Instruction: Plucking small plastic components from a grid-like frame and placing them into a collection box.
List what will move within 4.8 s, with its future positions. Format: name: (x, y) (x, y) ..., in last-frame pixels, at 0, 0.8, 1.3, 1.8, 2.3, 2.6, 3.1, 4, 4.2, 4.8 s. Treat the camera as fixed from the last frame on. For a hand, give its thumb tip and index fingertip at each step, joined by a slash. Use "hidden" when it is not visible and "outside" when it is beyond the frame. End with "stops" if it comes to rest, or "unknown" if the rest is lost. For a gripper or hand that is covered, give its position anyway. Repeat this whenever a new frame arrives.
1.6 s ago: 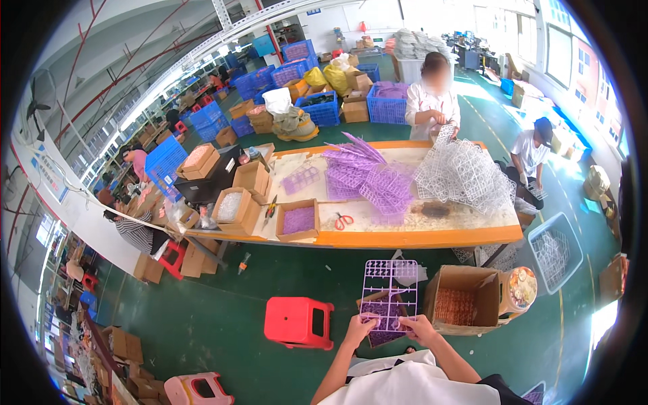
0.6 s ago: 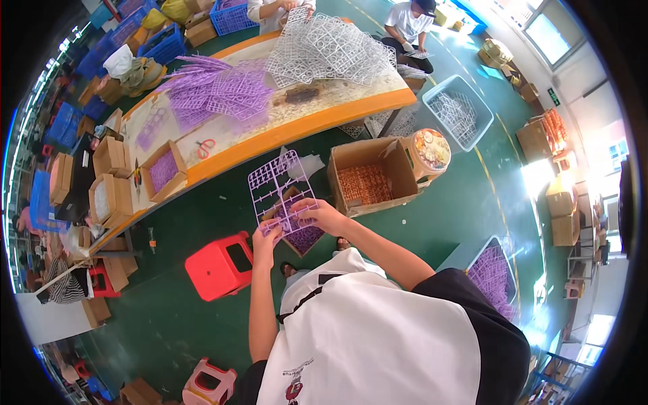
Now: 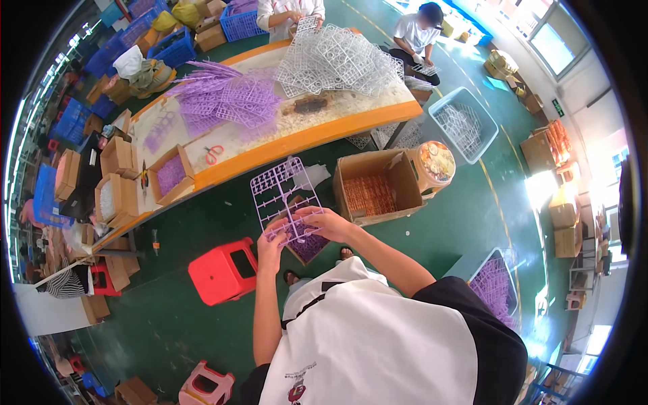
purple plastic grid frame: (288, 201) (287, 202) (287, 202) (281, 207) (277, 211) (276, 213) (275, 215) (283, 219) (294, 220) (389, 242)
left hand: (284, 231)/(283, 222) (287, 233)/(286, 221) (289, 235)/(285, 220) (282, 236)/(278, 225) (282, 240)/(278, 229) (281, 242)/(277, 231) (283, 246)/(278, 234) (291, 250)/(285, 239) (296, 248)/(296, 239) (287, 339)/(289, 340)
right hand: (306, 220)/(298, 214) (307, 220)/(294, 215) (308, 223)/(294, 219) (305, 229)/(300, 230) (307, 231)/(305, 230) (307, 231)/(305, 228) (308, 231)/(306, 229) (314, 234)/(314, 237) (322, 236)/(321, 239) (386, 245)/(382, 246)

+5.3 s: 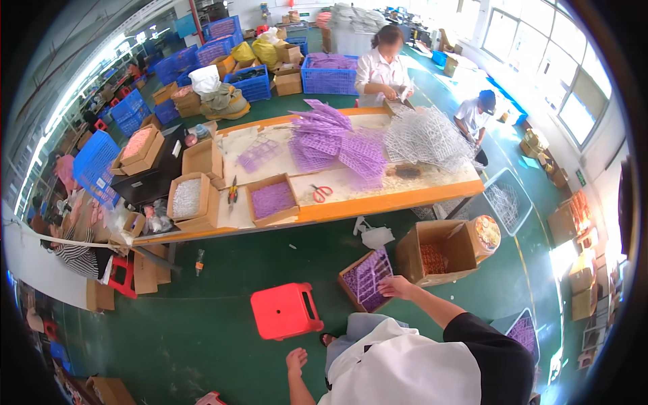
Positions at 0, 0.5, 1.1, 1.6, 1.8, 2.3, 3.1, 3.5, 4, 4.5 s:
purple plastic grid frame: (373, 277) (273, 208) (259, 157) stops
purple plastic grid frame: hidden hidden hidden hidden hidden hidden (329, 122) (322, 128) (327, 127) (300, 99)
left hand: (300, 352)/(302, 350) (301, 359)/(301, 358) (259, 282)/(259, 283) (270, 287)/(273, 291) (263, 293)/(267, 296) (283, 315)/(287, 318) (276, 305)/(279, 306) (285, 316)/(289, 317) (281, 304)/(284, 306) (274, 295)/(274, 294)
right hand: (384, 280)/(380, 285) (300, 206)/(293, 211) (263, 174)/(260, 177) (340, 111)/(344, 109) (347, 133)/(351, 136) (347, 129)/(351, 132) (342, 117)/(347, 121) (339, 118)/(344, 122) (344, 116)/(348, 119) (312, 112)/(309, 97)

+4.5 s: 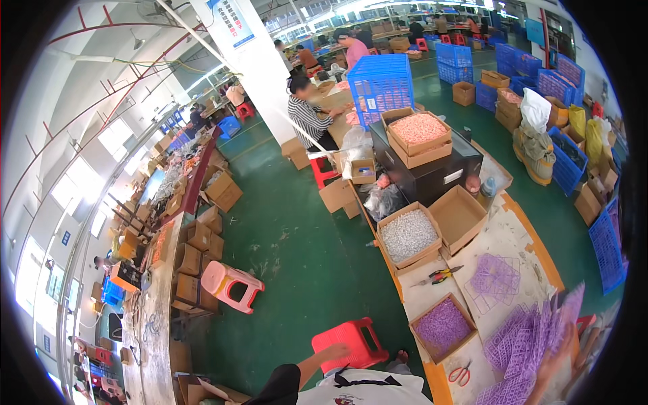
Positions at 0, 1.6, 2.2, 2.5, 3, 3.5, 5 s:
purple plastic grid frame: (565, 319) (305, 376) outside outside outside outside outside
left hand: (349, 354)/(352, 351) (297, 374)/(302, 367) outside outside outside outside outside
right hand: (547, 349)/(569, 327) (317, 385)/(321, 381) outside outside outside outside outside

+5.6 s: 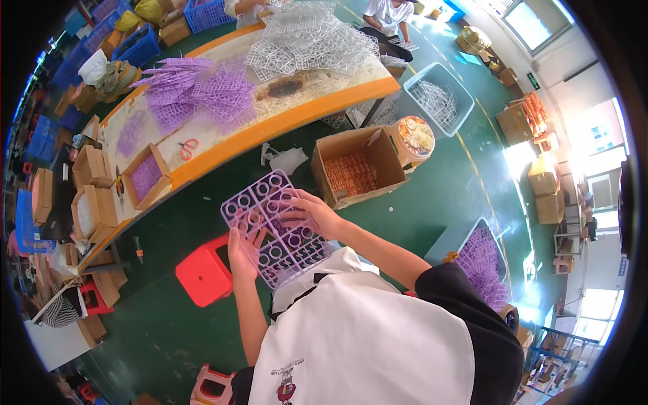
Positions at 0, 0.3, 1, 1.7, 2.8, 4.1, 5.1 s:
purple plastic grid frame: (277, 229) (278, 237) (285, 241) (286, 235) (290, 242) (292, 244) (299, 235)
left hand: (233, 228)/(241, 212) (252, 228)/(246, 221) (265, 229)/(257, 224) (264, 221)/(261, 212) (259, 218)/(257, 212) (262, 221)/(257, 213) (259, 213)/(262, 205)
right hand: (293, 201)/(282, 195) (290, 208)/(282, 212) (289, 215)/(291, 222) (291, 209)/(285, 206) (282, 206)/(285, 202) (282, 208)/(281, 211) (312, 231)/(307, 233)

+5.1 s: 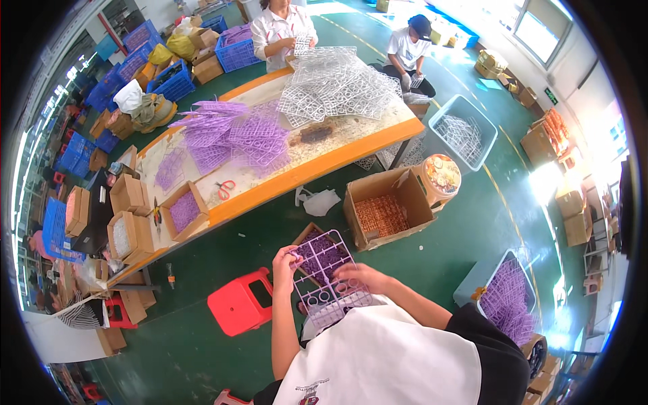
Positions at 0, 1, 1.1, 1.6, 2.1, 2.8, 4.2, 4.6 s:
purple plastic grid frame: (329, 275) (318, 248) (317, 249) (314, 255) (312, 256) (316, 253) (292, 243) (278, 241)
left hand: (292, 254)/(295, 247) (291, 254)/(297, 254) (287, 258)/(295, 255) (285, 265)/(294, 252) (305, 274)/(296, 271) (306, 262)/(301, 258) (289, 260)/(293, 257) (277, 276)/(279, 272)
right hand: (341, 273)/(336, 273) (339, 265)/(331, 255) (339, 264)/(331, 255) (336, 263)/(329, 256) (331, 263)/(337, 260) (336, 254)/(329, 253) (330, 257)/(328, 253) (327, 251)/(315, 253)

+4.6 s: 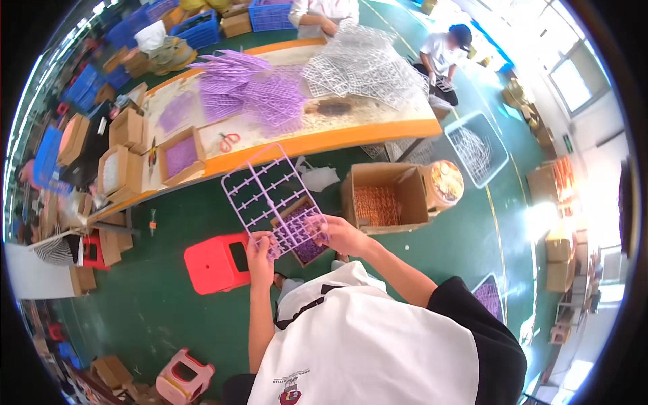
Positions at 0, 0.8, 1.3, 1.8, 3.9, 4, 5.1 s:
purple plastic grid frame: (274, 201) (325, 197) (312, 208) (269, 227) (189, 189) (186, 177) (185, 115)
left hand: (264, 238)/(266, 235) (293, 231)/(297, 226) (270, 277)/(271, 277) (244, 346)/(245, 341) (199, 303)/(204, 302) (199, 304)/(204, 302) (181, 270)/(184, 270)
right hand: (323, 224)/(309, 223) (344, 220)/(340, 219) (330, 223)/(327, 223) (270, 241)/(269, 241) (179, 176)/(180, 183) (177, 164)/(179, 170) (269, 78)/(273, 72)

